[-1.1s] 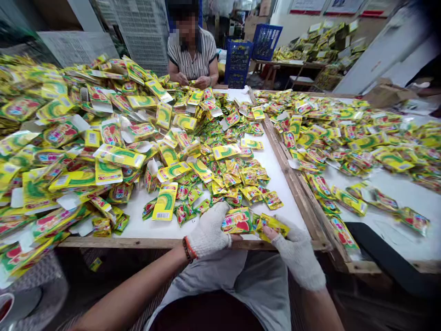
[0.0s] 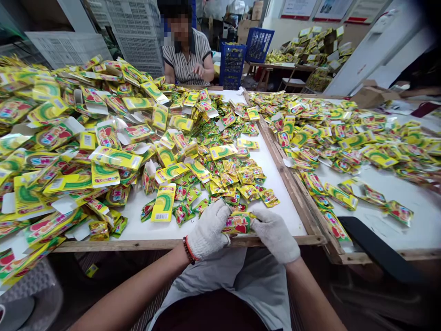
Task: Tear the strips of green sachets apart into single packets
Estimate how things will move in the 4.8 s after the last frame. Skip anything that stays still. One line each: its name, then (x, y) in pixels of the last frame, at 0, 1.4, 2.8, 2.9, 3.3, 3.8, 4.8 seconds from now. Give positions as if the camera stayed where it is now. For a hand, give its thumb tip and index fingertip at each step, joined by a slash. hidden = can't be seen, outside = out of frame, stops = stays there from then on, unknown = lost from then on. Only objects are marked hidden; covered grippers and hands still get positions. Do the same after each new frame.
yellow-green printed carton: (237, 222) (230, 217) (238, 215) (300, 178) hidden hidden hidden
small stack of yellow and green sachets: hidden hidden hidden hidden hidden (249, 189) (239, 216)
left hand: (224, 233)/(233, 214) (227, 221)/(222, 205) (205, 213)/(201, 198) (189, 205)/(187, 201) (211, 197)/(214, 193) (217, 201)/(212, 200) (228, 202)/(225, 198)
right hand: (253, 219)/(248, 220) (247, 222)/(245, 221) (260, 215)/(257, 227) (295, 202)/(279, 200) (241, 198)/(233, 191) (255, 192)/(253, 194) (248, 209)/(248, 213)

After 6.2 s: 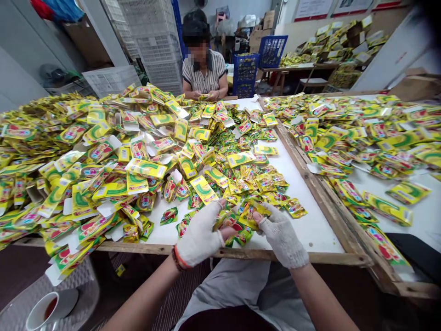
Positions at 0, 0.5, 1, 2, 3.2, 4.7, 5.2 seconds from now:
yellow-green printed carton: (225, 221) (236, 225) (244, 227) (245, 223) (261, 215) hidden hidden
small stack of yellow and green sachets: (254, 214) (265, 224) (262, 223) hidden hidden hidden hidden
small stack of yellow and green sachets: hidden hidden hidden hidden hidden (253, 227) (255, 217)
left hand: (230, 227)/(227, 203) (226, 234)/(237, 209) (234, 242)/(245, 216) (237, 236)/(245, 210) (245, 211)/(243, 201) (244, 224)/(242, 220) (208, 194)/(214, 187)
right hand: (252, 212)/(249, 205) (264, 221)/(263, 213) (259, 220)/(256, 218) (264, 224)/(258, 218) (277, 214)/(278, 219) (250, 226)/(248, 220) (256, 217)/(250, 209)

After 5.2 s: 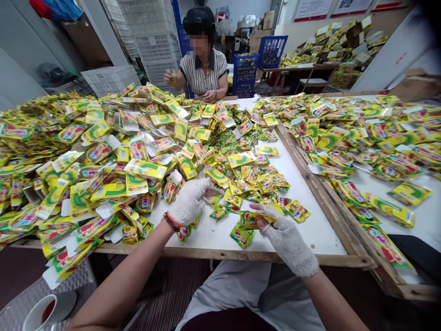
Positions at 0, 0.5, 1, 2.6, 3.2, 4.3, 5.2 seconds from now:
yellow-green printed carton: (209, 193) (234, 215) (241, 231) (305, 189) hidden hidden hidden
small stack of yellow and green sachets: hidden hidden hidden hidden hidden (275, 204) (260, 228)
left hand: (209, 195)/(215, 188) (231, 230)/(229, 201) (237, 241)/(242, 216) (235, 209)/(232, 206) (229, 220)/(227, 213) (237, 210)/(236, 216) (235, 206)/(236, 201)
right hand: (257, 218)/(252, 210) (264, 211)/(259, 212) (260, 219)/(260, 223) (311, 208)/(300, 205) (275, 213)/(279, 211) (275, 213)/(279, 205) (258, 225)/(255, 221)

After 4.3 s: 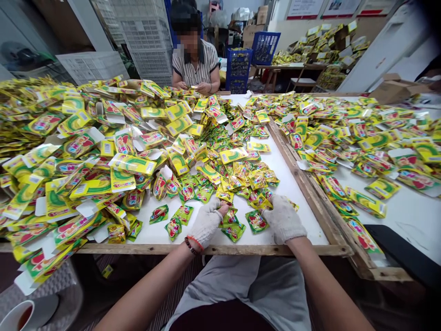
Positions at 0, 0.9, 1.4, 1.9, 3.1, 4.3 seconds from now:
yellow-green printed carton: (209, 173) (209, 173) (217, 186) (228, 203) (236, 221) (247, 203)
small stack of yellow and green sachets: (265, 200) (250, 222) (256, 222) (239, 230) (258, 218) hidden
left hand: (229, 206)/(228, 212) (226, 201)/(227, 197) unknown
right hand: (265, 207)/(269, 200) (249, 220)/(246, 216) (254, 218)/(251, 214) (238, 226)/(232, 215) (257, 214)/(253, 211) (257, 215)/(256, 223)

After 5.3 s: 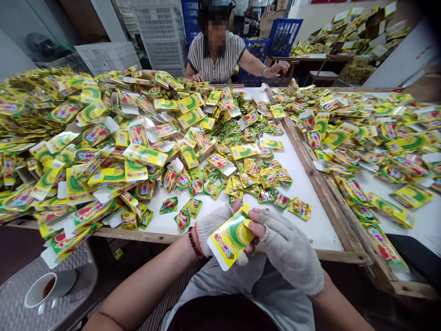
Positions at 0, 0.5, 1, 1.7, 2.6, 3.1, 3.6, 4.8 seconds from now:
small stack of yellow and green sachets: hidden hidden hidden hidden (243, 207) (247, 215) hidden (254, 212)
yellow-green printed carton: hidden hidden hidden hidden hidden hidden (216, 199) (240, 217)
left hand: (241, 198)/(264, 223) (244, 203)/(263, 232) unknown
right hand: (263, 235)/(249, 224) (258, 237)/(246, 238) (258, 239)/(245, 225) (397, 182)/(378, 163) (252, 203)/(252, 213) (243, 211)/(242, 205) unknown

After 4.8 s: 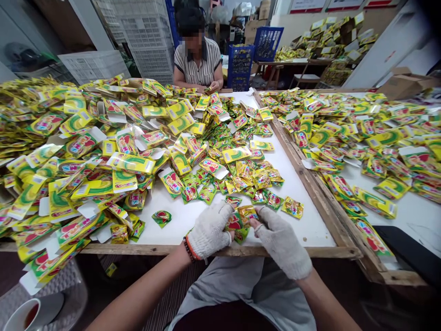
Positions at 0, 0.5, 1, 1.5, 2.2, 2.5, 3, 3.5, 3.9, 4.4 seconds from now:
yellow-green printed carton: (234, 222) (242, 225) (238, 225) (298, 213) outside outside outside outside outside hidden
small stack of yellow and green sachets: hidden hidden hidden hidden (262, 200) (261, 203) (248, 219) (263, 202) (245, 213) (255, 211)
left hand: (232, 232)/(237, 210) (236, 236)/(244, 210) (240, 224)/(236, 217) (233, 200)/(225, 197) (226, 205)/(232, 198) (234, 210)/(229, 204) (249, 224)/(242, 221) (234, 207)/(232, 207) (239, 205)/(241, 209) (232, 196)/(234, 190)
right hand: (251, 219)/(249, 213) (245, 232)/(246, 242) (246, 224)/(248, 231) (278, 181)/(278, 178) (270, 197)/(266, 194) (263, 205)/(260, 200) (252, 217)/(246, 217) (268, 204)/(270, 204) (248, 210)/(253, 216) (254, 207)/(253, 204)

